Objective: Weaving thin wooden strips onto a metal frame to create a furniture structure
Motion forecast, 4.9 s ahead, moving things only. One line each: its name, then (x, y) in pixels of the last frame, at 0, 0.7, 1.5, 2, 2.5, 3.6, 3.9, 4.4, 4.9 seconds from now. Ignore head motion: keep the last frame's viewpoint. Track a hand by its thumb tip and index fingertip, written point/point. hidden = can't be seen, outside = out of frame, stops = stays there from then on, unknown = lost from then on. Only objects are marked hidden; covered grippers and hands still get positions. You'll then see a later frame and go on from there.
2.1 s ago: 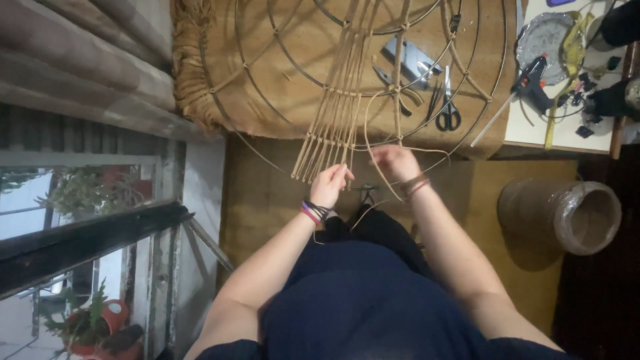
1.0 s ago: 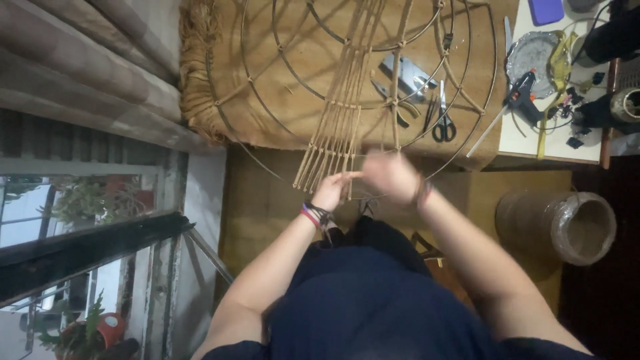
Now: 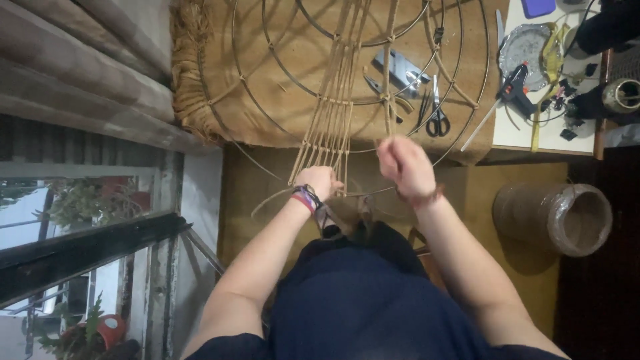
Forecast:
long thin tan weaving strip: (355, 200) (355, 209) (356, 202) (352, 213) (356, 196) (358, 141) (364, 112) (360, 71) (357, 44)
left hand: (347, 183)/(337, 182) (346, 168)/(348, 188) (348, 169)/(354, 187) (348, 170)/(350, 190) (350, 170)/(348, 193) (361, 164)/(357, 136) (381, 132)/(373, 119) (365, 98)/(368, 89) (360, 28)/(360, 31)
right hand: (385, 150)/(370, 152) (371, 213)/(373, 218) (361, 211)/(363, 215) (366, 220)/(369, 225) (375, 195)/(374, 191) (353, 107)/(357, 105) (358, 101)/(355, 105) (362, 60)/(361, 61) (366, 48)/(364, 65)

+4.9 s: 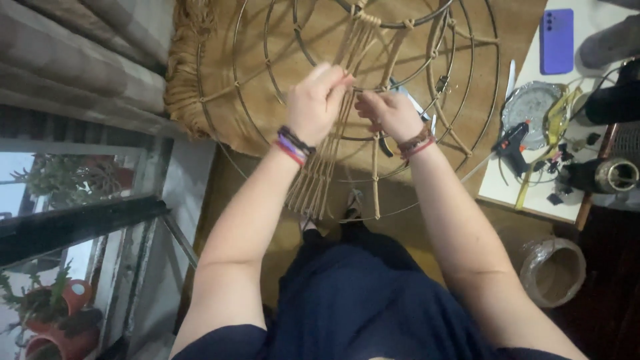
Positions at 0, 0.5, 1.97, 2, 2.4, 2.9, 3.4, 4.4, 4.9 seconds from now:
long thin tan weaving strip: (350, 92) (348, 147) (336, 220) (345, 206) (350, 203) (342, 227) (340, 232) (339, 235) (340, 214)
left hand: (352, 83)/(352, 85) (350, 188)/(349, 196) (341, 182)/(345, 197) (342, 186)/(341, 194) (339, 193)/(338, 199) (343, 205)/(332, 198) (337, 202)/(332, 189) (337, 192)/(348, 201) (340, 200)/(337, 199)
right hand: (361, 94)/(357, 108) (372, 94)/(359, 106) (348, 241)/(350, 241) (349, 230)/(349, 228) (351, 227)/(349, 231) (364, 205)/(357, 193) (375, 202)/(366, 209) (358, 242)/(360, 239) (354, 224)/(350, 221)

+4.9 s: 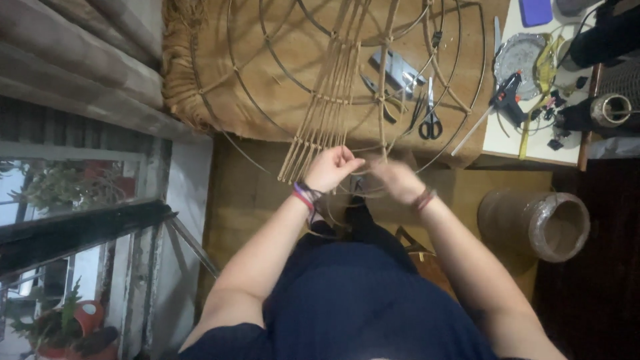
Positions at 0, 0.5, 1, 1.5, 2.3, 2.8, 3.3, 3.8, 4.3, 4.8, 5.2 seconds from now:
long thin tan weaving strip: (358, 174) (361, 190) (354, 168) (346, 123) (372, 141) (364, 161) (352, 228) (357, 191) (358, 213) (359, 202) (358, 201)
left hand: (357, 159)/(353, 160) (361, 159)/(355, 152) (342, 144)/(348, 127) (349, 140)/(350, 138) (368, 123)/(371, 112) (347, 119)/(359, 121) (352, 159)/(364, 172) (357, 168)/(364, 176) (354, 165)/(363, 179) (349, 169)/(359, 186) (356, 165)/(363, 177)
right hand: (374, 181)/(369, 180) (386, 136)/(370, 134) (390, 178)/(390, 176) (349, 113)/(351, 102) (360, 102)/(356, 81) (376, 167)/(379, 163) (374, 228)/(378, 232) (374, 191)/(370, 201) (371, 214)/(375, 216) (373, 214)/(372, 217) (372, 205)/(369, 207)

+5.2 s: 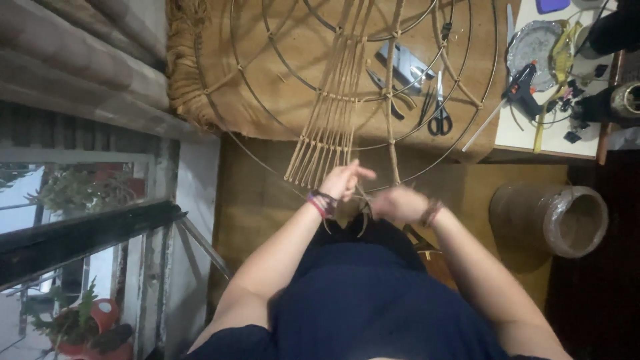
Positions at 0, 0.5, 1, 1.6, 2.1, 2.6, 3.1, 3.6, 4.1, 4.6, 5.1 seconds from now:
long thin tan weaving strip: (362, 198) (365, 200) (364, 204) (370, 200) (359, 194) (349, 212) (362, 213) (380, 202) (380, 187) (388, 197) (374, 183)
left hand: (360, 161)/(367, 173) (360, 162)/(365, 180) (363, 164)/(358, 183) (365, 177)/(348, 181) (343, 161)/(345, 178) (346, 159)/(359, 173) (346, 164)/(349, 168) (351, 155)/(352, 158) (351, 155)/(350, 157) (348, 158)/(353, 162) (359, 167)/(362, 165)
right hand: (376, 202)/(374, 204) (395, 149)/(381, 158) (379, 216)/(377, 220) (393, 144)/(376, 150) (371, 162)/(365, 162) (366, 208)/(370, 209) (386, 190)/(385, 196) (408, 203)/(403, 197) (393, 160)/(382, 157) (350, 152)/(352, 153) (372, 139)/(368, 143)

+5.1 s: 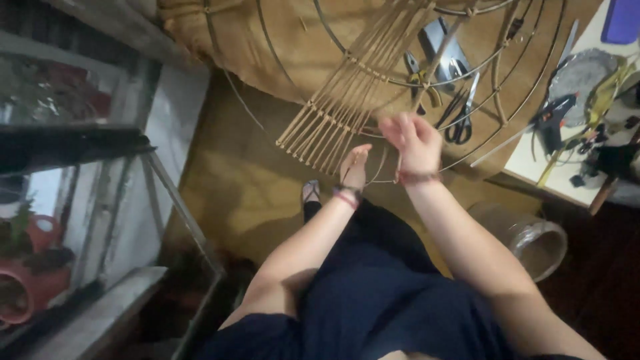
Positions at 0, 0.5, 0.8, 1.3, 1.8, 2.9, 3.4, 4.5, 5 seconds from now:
long thin tan weaving strip: (380, 168) (372, 230) (363, 213) (355, 219) (355, 227) (354, 228) (350, 225) (355, 219) (359, 228)
left hand: (365, 144)/(369, 143) (352, 164)/(360, 171) (355, 183)/(351, 203) (355, 192)/(351, 208) (356, 193)/(348, 212) (353, 199)/(347, 212) (360, 212)/(349, 215) (353, 194)/(351, 217) (352, 192)/(357, 210)
right hand: (398, 119)/(392, 123) (438, 203)/(426, 200) (376, 223)/(376, 224) (371, 224)/(370, 225) (365, 202)/(360, 190) (368, 219)/(360, 218) (367, 228)/(357, 217) (365, 227)/(366, 232) (364, 231)/(366, 236)

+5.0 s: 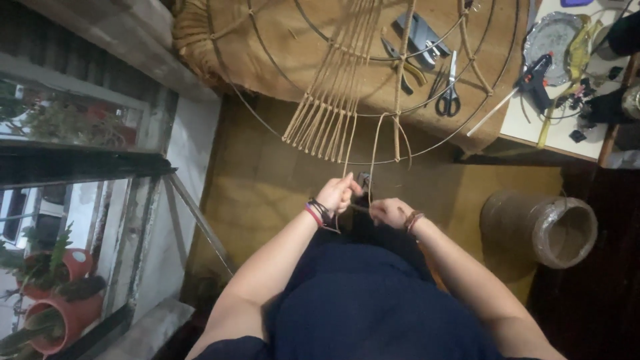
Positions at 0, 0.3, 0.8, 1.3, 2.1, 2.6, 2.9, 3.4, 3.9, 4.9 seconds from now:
long thin tan weaving strip: (362, 207) (352, 186) (357, 162) (362, 162) (371, 160) (354, 198) (385, 171) (370, 201) (350, 185) (362, 185)
left hand: (350, 174)/(359, 191) (340, 171)/(342, 176) (333, 169)/(340, 173) (355, 171)/(351, 185) (353, 168)/(352, 180) (346, 162)/(347, 187) (349, 179)/(339, 183) (346, 162)/(347, 166) (341, 163)/(343, 165) (341, 164)/(351, 163)
right hand: (368, 208)/(371, 214) (359, 183)/(354, 187) (384, 145)/(371, 154) (379, 132)/(364, 134) (377, 106)/(354, 122) (360, 195)/(352, 194) (432, 76)/(409, 92) (385, 203)/(390, 195) (372, 167)/(373, 159) (368, 195)/(366, 204)

